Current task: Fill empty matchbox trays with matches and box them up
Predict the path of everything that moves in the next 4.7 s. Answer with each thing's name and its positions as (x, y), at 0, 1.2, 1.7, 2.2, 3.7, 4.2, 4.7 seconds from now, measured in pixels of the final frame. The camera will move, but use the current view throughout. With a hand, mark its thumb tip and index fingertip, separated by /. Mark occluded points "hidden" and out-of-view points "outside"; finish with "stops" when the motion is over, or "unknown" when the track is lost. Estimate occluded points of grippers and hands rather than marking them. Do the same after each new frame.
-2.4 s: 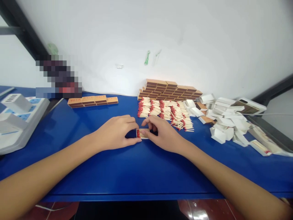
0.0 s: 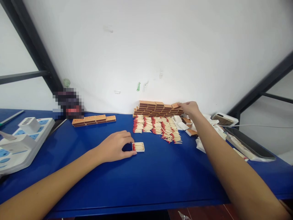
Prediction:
white matchbox tray full of matches: (138, 147) (135, 133) (135, 133) hidden hidden hidden hidden
orange matchbox sleeve: (176, 106) (144, 131) (144, 132) (137, 143) (110, 116) (113, 116) (113, 116)
white matchbox tray: hidden hidden hidden hidden hidden (187, 125) (144, 148)
left hand: (136, 152)/(134, 146) (133, 137)/(130, 133) (135, 139)/(132, 133) (140, 155)/(137, 133) (112, 117)/(110, 111) (129, 131)/(130, 132) (139, 155)/(139, 138)
right hand: (178, 103)/(182, 106) (145, 128)/(149, 135) (145, 129)/(148, 133) (140, 138)/(130, 139) (150, 130)/(150, 133) (183, 127)/(186, 129) (148, 151)/(149, 154)

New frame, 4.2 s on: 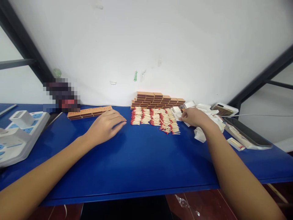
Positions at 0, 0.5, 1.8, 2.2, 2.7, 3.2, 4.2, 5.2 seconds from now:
white matchbox tray: (185, 116) (141, 140) (144, 147) (152, 146) (149, 145) (137, 137) (139, 141) (141, 141)
small pinch of red-tipped matches: hidden hidden (165, 131) (158, 132) (157, 132) (154, 129) (150, 131) (141, 142)
left hand: (126, 123)/(127, 124) (136, 146)/(136, 130) (140, 152)/(137, 147) (143, 156)/(152, 141) (151, 160)/(155, 153) (141, 136)/(143, 136) (140, 151)/(136, 140) (140, 147)/(139, 139)
right hand: (181, 119)/(184, 120) (145, 143)/(146, 145) (166, 133)/(169, 134) (158, 134)/(162, 134) (157, 134)/(161, 135) (154, 130)/(153, 129) (151, 130)/(153, 134) (144, 142)/(142, 143)

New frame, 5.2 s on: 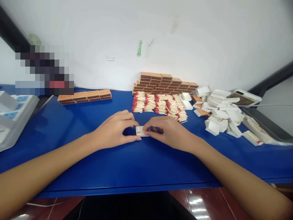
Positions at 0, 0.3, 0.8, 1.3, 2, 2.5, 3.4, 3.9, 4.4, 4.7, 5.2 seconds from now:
small pinch of red-tipped matches: hidden hidden hidden (180, 121) (181, 123) (183, 122) (145, 131) (144, 135) stops
right hand: (146, 132)/(144, 133) (143, 134)/(143, 135) (179, 110)/(181, 112) (180, 123)/(184, 122) (179, 125)/(184, 126) (183, 124)/(186, 125) (149, 131)/(147, 133) (147, 136)/(146, 137) (183, 121)/(184, 124) (185, 128)/(187, 126) (183, 128)/(186, 129)

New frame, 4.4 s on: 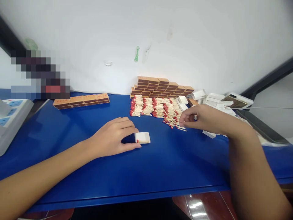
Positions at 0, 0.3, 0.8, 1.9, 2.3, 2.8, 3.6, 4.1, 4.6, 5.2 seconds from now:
small pinch of red-tipped matches: (181, 128) (181, 128) (179, 129) (180, 130) (179, 134) (165, 132) (162, 129) (163, 132) (146, 134) (144, 136)
right hand: (181, 124)/(183, 127) (183, 131)/(185, 129) (181, 131)/(184, 132) (187, 134)/(188, 134) (181, 136)/(183, 137) (171, 135)/(173, 137) (169, 130)/(169, 133) (163, 131)/(166, 133) (148, 135)/(152, 136) (147, 137)/(148, 138)

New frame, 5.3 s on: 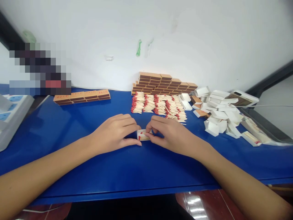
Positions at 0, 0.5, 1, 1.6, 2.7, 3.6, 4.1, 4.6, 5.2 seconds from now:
small pinch of red-tipped matches: hidden hidden (175, 121) (170, 121) (156, 119) (143, 134) hidden hidden hidden
right hand: (148, 134)/(149, 134) (155, 127)/(153, 128) (175, 123)/(177, 122) (171, 123)/(175, 124) (157, 121)/(161, 124) (146, 135)/(146, 135) (170, 112)/(174, 116) (177, 124)/(182, 125) (183, 127)/(184, 125)

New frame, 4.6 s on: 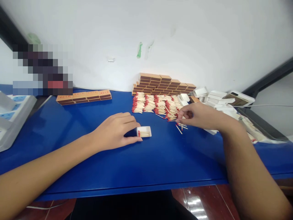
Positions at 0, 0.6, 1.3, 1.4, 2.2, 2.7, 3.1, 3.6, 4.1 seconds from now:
small pinch of red-tipped matches: (179, 122) (182, 125) (183, 126) (182, 126) (172, 128) (166, 127) (146, 134) (145, 134) hidden
right hand: (177, 123)/(182, 124) (182, 126)/(183, 125) (185, 131)/(191, 133) (184, 132)/(192, 133) (177, 131)/(179, 132) (170, 130)/(173, 131) (151, 137)/(152, 137) (149, 134)/(151, 136) (158, 123)/(156, 125)

